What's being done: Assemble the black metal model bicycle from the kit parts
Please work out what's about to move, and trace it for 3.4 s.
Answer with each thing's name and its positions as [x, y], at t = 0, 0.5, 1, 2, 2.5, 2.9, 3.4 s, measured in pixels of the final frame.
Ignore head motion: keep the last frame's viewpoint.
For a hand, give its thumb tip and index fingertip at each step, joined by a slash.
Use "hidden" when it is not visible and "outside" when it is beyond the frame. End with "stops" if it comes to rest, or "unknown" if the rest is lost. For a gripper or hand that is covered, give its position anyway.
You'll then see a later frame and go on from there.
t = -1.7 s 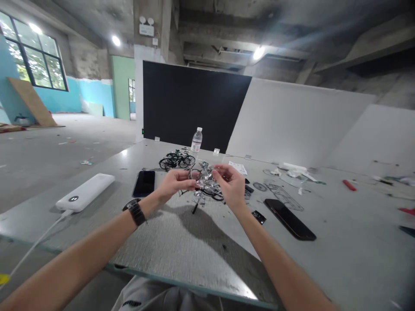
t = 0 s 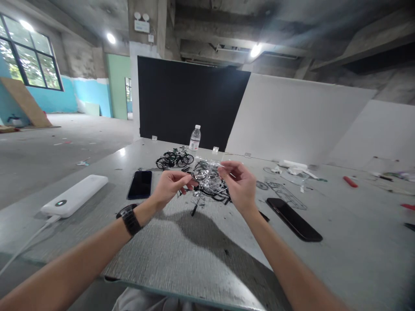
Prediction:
left hand: [194, 176]/[196, 182] [196, 179]/[195, 183] [198, 183]/[196, 187] [199, 184]/[197, 189] [198, 182]/[198, 189] stops

